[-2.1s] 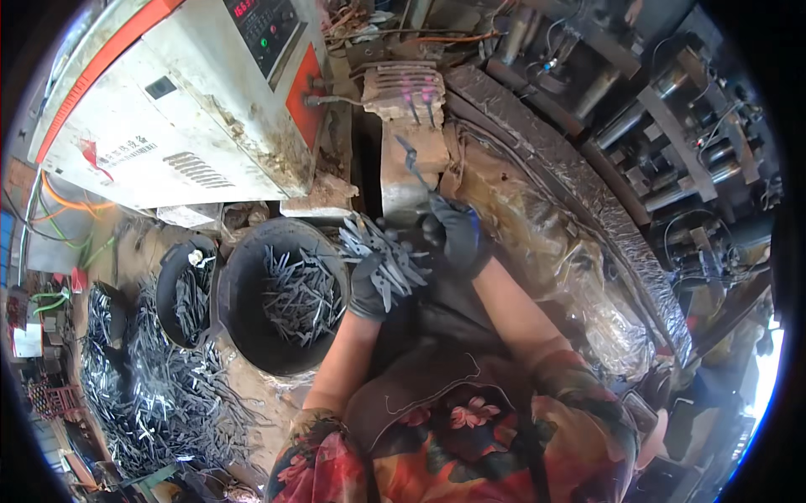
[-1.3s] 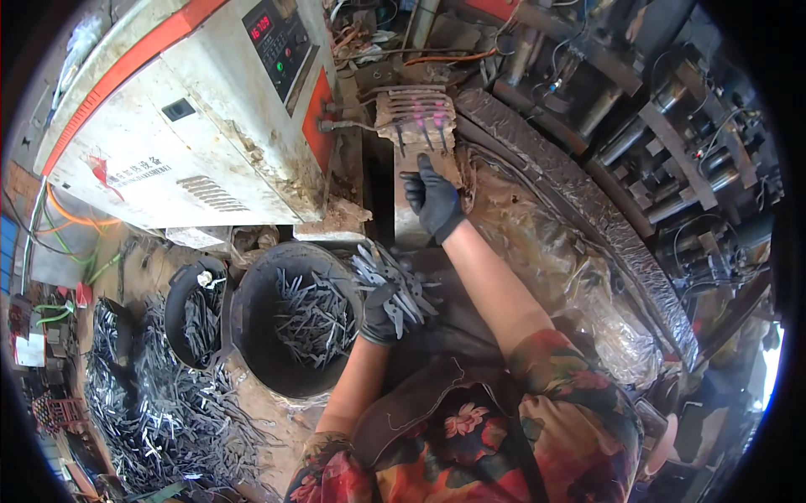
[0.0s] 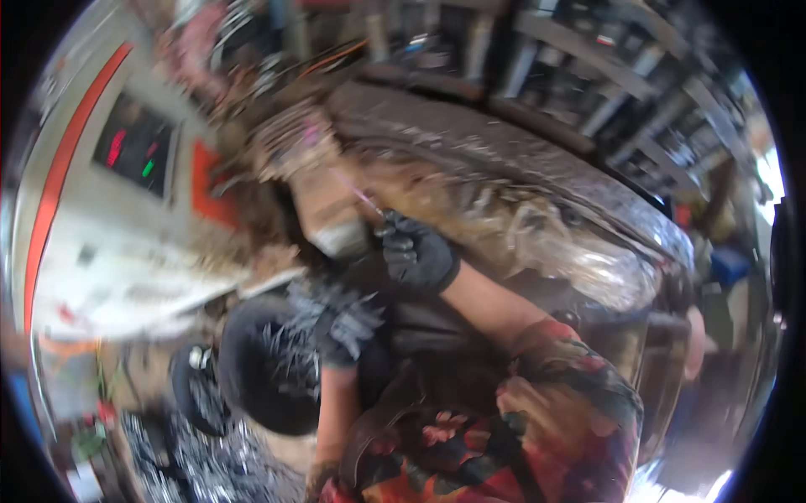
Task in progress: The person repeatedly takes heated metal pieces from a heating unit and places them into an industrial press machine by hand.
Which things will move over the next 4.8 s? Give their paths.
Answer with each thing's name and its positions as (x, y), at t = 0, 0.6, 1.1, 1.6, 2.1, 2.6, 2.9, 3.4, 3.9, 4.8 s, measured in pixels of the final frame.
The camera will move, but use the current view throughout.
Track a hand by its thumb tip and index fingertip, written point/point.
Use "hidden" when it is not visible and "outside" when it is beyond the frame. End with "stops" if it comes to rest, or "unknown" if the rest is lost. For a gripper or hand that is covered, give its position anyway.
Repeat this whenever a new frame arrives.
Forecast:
bunch of gray metal blanks: (338, 314) (340, 309) (334, 310) (342, 301) (337, 293) (375, 279) (363, 296) (343, 305) (349, 318) (337, 311)
metal plier blank: (366, 201) (558, 89) (561, 98) stops
left hand: (326, 311)/(337, 287) (328, 311)/(334, 279) (324, 314)/(325, 283) (331, 302)/(337, 273) (323, 289)/(335, 265) (362, 272)/(378, 250) (357, 297)/(360, 266) (342, 308)/(341, 268) (343, 325)/(351, 275) (337, 319)/(330, 278)
right hand: (403, 210)/(393, 217) (547, 91)/(527, 92) (567, 144)/(555, 145) (570, 216)/(554, 220) (686, 158)/(674, 157) (702, 247)/(704, 246) (454, 246)/(441, 240) (378, 279)/(362, 280) (347, 281)/(347, 287) (372, 224)/(363, 225)

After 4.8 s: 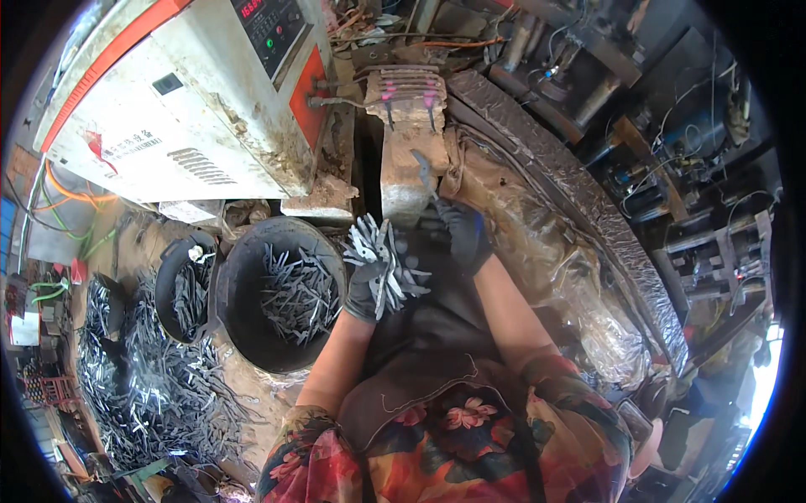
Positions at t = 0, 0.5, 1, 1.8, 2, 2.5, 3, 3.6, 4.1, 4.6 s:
bunch of gray metal blanks: (385, 262) (385, 262) (381, 266) (365, 263) (375, 255) (399, 257) (395, 257) (396, 261) (391, 267) (423, 259)
metal plier blank: (642, 177) (642, 177) (642, 177) (642, 177) (642, 177) (642, 177) (642, 177) (642, 177) (621, 211) hidden
metal plier blank: (429, 109) (429, 109) (429, 109) (697, 276) (695, 271) (696, 274) (697, 272) (697, 272) hidden hidden
metal plier blank: (426, 175) (413, 123) (410, 107) stops
left hand: (383, 268)/(392, 228) (381, 266)/(388, 225) (378, 273)/(380, 227) (361, 252)/(379, 241) (369, 242)/(390, 236) (397, 246)/(413, 235) (391, 247)/(407, 234) (388, 256)/(409, 244) (391, 258)/(414, 260) (425, 257)/(431, 235)
right hand: (447, 200)/(436, 198) (421, 154)/(407, 151) (439, 132)/(416, 155) (683, 278)/(672, 272) (682, 269)/(679, 266) (688, 282)/(683, 279) (642, 344)/(628, 353) (636, 204)/(621, 200) (634, 216)/(629, 209) (504, 274)/(488, 264)

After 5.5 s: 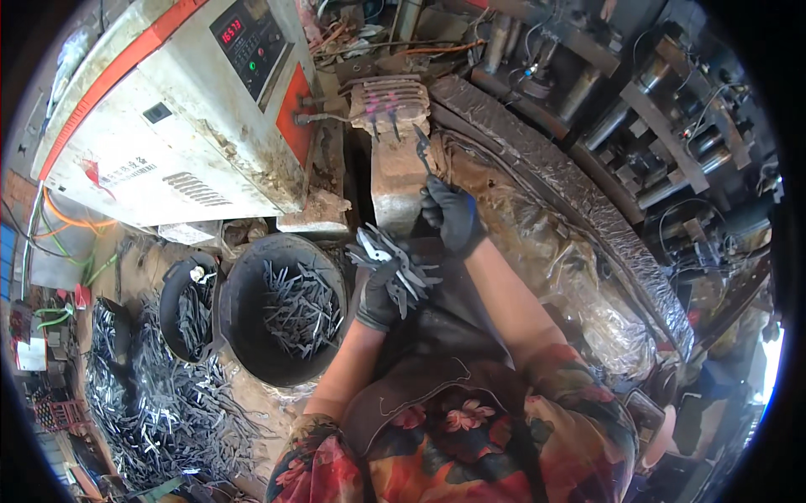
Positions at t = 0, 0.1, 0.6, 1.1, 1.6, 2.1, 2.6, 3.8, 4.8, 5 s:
metal plier blank: (373, 119) (373, 119) (373, 119) (376, 117) (614, 156) (627, 157) (635, 166) (635, 166) (635, 166) hidden
metal plier blank: (423, 150) (421, 144) (418, 121) stops
left hand: (401, 262)/(403, 244) (400, 261)/(402, 245) (397, 265)/(396, 242) (394, 267)/(394, 250) (380, 266)/(397, 264) (381, 264)/(397, 257) (381, 265)/(396, 257) (388, 265)/(397, 246) (382, 252)/(398, 241) (390, 254)/(410, 244)
right hand: (432, 180)/(428, 193) (426, 169)/(422, 181) (429, 137)/(413, 153) (391, 133)/(371, 142) (594, 170)/(586, 166) (620, 156)/(615, 150) (617, 229)/(615, 220) (565, 271)/(567, 260) (708, 266)/(702, 262) (688, 299)/(682, 303)

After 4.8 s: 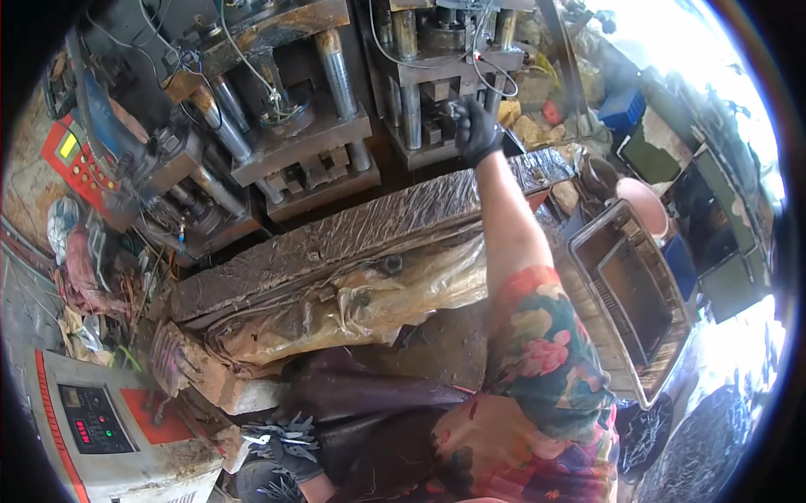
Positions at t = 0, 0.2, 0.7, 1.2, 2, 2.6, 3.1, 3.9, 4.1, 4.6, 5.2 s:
bunch of gray metal blanks: (283, 438) (282, 446) (286, 434) (278, 451) (279, 453) (277, 457) (279, 457) (288, 447) stops
metal plier blank: (180, 367) (180, 367) (180, 367) (180, 367) (180, 367) (180, 367) (180, 371) (452, 120) stops
metal plier blank: hidden hidden hidden hidden (213, 397) (187, 394) (172, 385) stops
left hand: (272, 437)/(276, 416) (275, 434)/(278, 414) (279, 436)/(270, 418) (275, 452)/(261, 426) (274, 457)/(261, 431) (273, 461)/(259, 435) (277, 461)/(263, 436) (276, 449)/(278, 434) (275, 442)/(278, 427) (274, 443)/(272, 425) (280, 447)/(279, 427)
right hand: (479, 100)/(469, 109) (495, 153)/(494, 165) (288, 391)/(286, 392) (240, 422)/(258, 414) (246, 373)/(243, 375) (210, 387)/(206, 387) (193, 362)/(198, 376) (452, 131)/(440, 137) (453, 120)/(443, 122) (509, 188)/(497, 205) (328, 176)/(320, 185)

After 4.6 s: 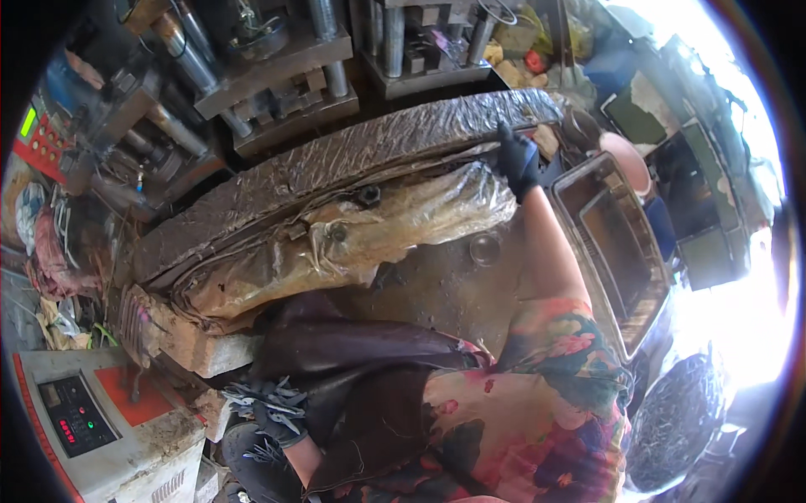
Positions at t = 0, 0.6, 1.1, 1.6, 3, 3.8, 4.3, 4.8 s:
bunch of gray metal blanks: (267, 401) (271, 407) (268, 393) (266, 408) (261, 420) (275, 422) (270, 417) (269, 417)
metal plier blank: (154, 321) (154, 321) (154, 321) (154, 321) (154, 321) (194, 243) (275, 90) (271, 100)
left hand: (255, 406)/(251, 386) (261, 410)/(259, 388) (257, 397)/(250, 376) (264, 406)/(249, 383) (259, 422)/(241, 404) (264, 424)/(259, 406) (266, 417)/(252, 401) (264, 417)/(256, 403)
right hand: (499, 124)/(485, 140) (301, 105)/(292, 116) (457, 106)/(452, 97) (238, 373)/(241, 369) (174, 332)/(176, 343) (239, 244)/(233, 265) (282, 93)/(267, 105) (337, 179)/(331, 199)

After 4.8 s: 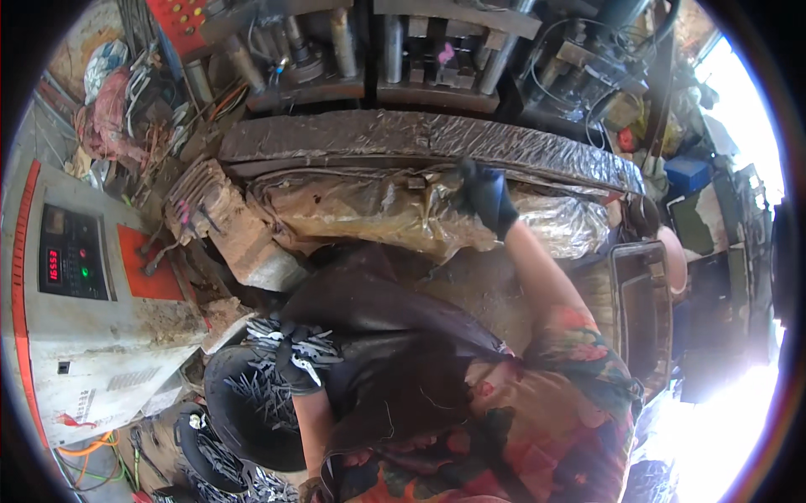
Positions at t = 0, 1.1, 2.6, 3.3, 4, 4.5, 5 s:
bunch of gray metal blanks: (296, 347) (297, 328) (314, 314) (296, 337) (293, 341) (295, 341) (297, 346)
metal plier blank: (189, 221) (189, 221) (189, 221) (189, 221) (189, 221) (189, 221) (434, 150)
metal plier blank: hidden hidden hidden (256, 276) (231, 205) (228, 193) hidden
left hand: (290, 345)/(287, 328) (287, 319)/(296, 308) (309, 306)/(301, 285) (295, 335)/(285, 309) (293, 340)/(283, 313) (294, 340)/(284, 311) (287, 335)/(298, 325)
right hand: (473, 156)/(455, 171) (584, 122)/(564, 128) (444, 220)/(439, 210) (299, 270)/(303, 280) (251, 214)/(250, 219) (213, 224)/(211, 248) (450, 192)/(438, 203)

